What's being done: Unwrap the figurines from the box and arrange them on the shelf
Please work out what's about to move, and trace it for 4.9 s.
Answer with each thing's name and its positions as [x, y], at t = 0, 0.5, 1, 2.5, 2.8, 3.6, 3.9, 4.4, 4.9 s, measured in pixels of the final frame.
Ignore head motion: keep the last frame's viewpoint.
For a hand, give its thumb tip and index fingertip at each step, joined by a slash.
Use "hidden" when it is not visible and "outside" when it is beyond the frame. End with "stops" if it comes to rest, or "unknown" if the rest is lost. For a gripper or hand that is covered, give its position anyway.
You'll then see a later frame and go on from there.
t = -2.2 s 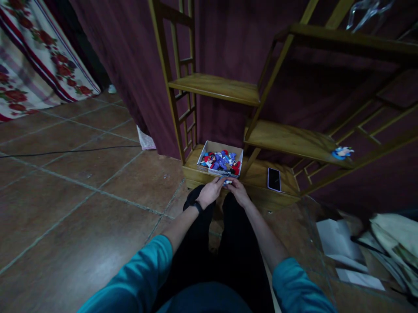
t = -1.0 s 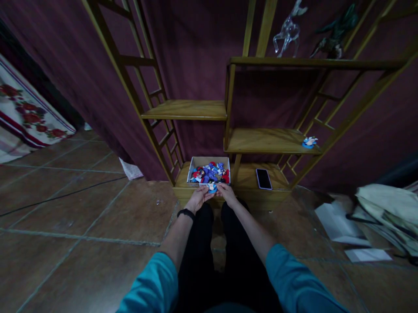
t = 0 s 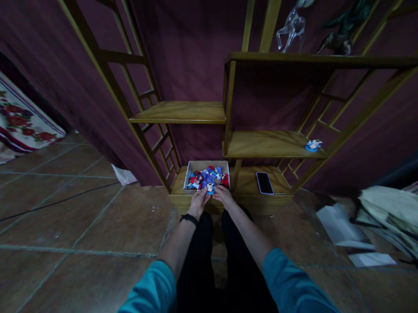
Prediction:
small white and blue figurine on a blue base: [210, 189] [212, 180] [211, 185] [204, 172] [203, 171] [201, 170] [202, 170] [203, 171] [212, 176]
left hand: [208, 188]/[208, 190] [210, 182]/[209, 183] [209, 185]/[208, 185] [205, 173]/[203, 174] [202, 173]/[201, 173] [201, 171]/[199, 171] [202, 171]/[201, 171] [204, 172]/[202, 171] [212, 177]/[211, 176]
right hand: [214, 186]/[214, 186] [216, 180]/[216, 180] [214, 184]/[215, 183] [208, 180]/[208, 180] [195, 192]/[194, 191] [191, 201]/[191, 195] [193, 198]/[193, 193] [210, 182]/[208, 183] [214, 176]/[214, 174]

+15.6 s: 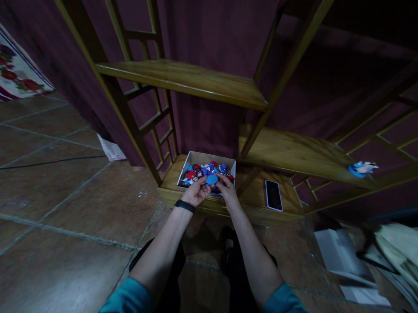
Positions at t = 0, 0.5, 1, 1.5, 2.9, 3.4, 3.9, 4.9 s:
left hand: [207, 177]/[209, 179] [207, 176]/[209, 183] [209, 176]/[210, 182] [212, 178]/[212, 184] [215, 176]/[217, 179] [218, 187]/[221, 179] [215, 187]/[220, 178] [213, 188]/[221, 179]

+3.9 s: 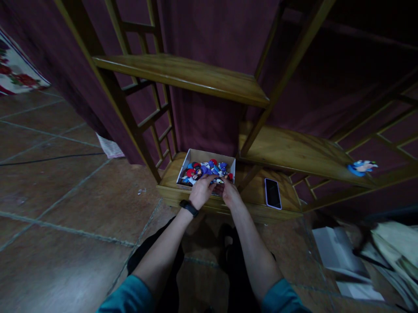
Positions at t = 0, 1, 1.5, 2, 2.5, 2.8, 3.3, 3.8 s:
small white and blue figurine on a blue base: [217, 181] [218, 182] [216, 181] [214, 179] [212, 181] [214, 187] [242, 195] [323, 178]
left hand: [215, 185]/[219, 176] [213, 186]/[220, 177] [214, 185]/[218, 177] [215, 184]/[216, 176] [217, 186]/[216, 183] [219, 193]/[216, 186] [252, 204]/[244, 195] [354, 192]/[339, 180]
right hand: [221, 178]/[219, 178] [221, 179]/[219, 178] [220, 178]/[218, 178] [221, 176]/[217, 177] [218, 183]/[217, 180] [219, 191]/[218, 187] [250, 201]/[247, 195] [345, 189]/[335, 179]

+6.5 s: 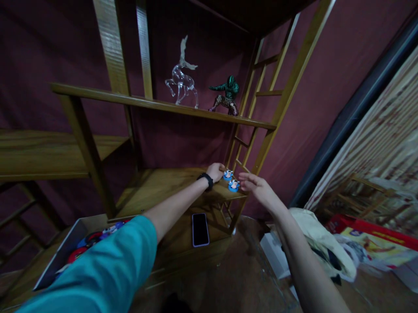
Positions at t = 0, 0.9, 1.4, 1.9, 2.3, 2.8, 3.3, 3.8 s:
round light-blue figurine base: hidden hidden hidden hidden [115, 232] [59, 244] [35, 244] [29, 246]
left hand: [225, 176]/[226, 170] [76, 254]/[86, 250] [65, 235]/[75, 231] [55, 238]/[63, 235] [66, 239]/[73, 236] [55, 241]/[59, 241] [33, 245]/[34, 242] [25, 248]/[28, 243]
right hand: [242, 182]/[238, 176] [106, 261]/[101, 263] [129, 233]/[128, 231] [124, 235]/[126, 234] [120, 229]/[120, 228] [78, 244]/[73, 246] [66, 278]/[65, 273] [85, 264]/[91, 255]

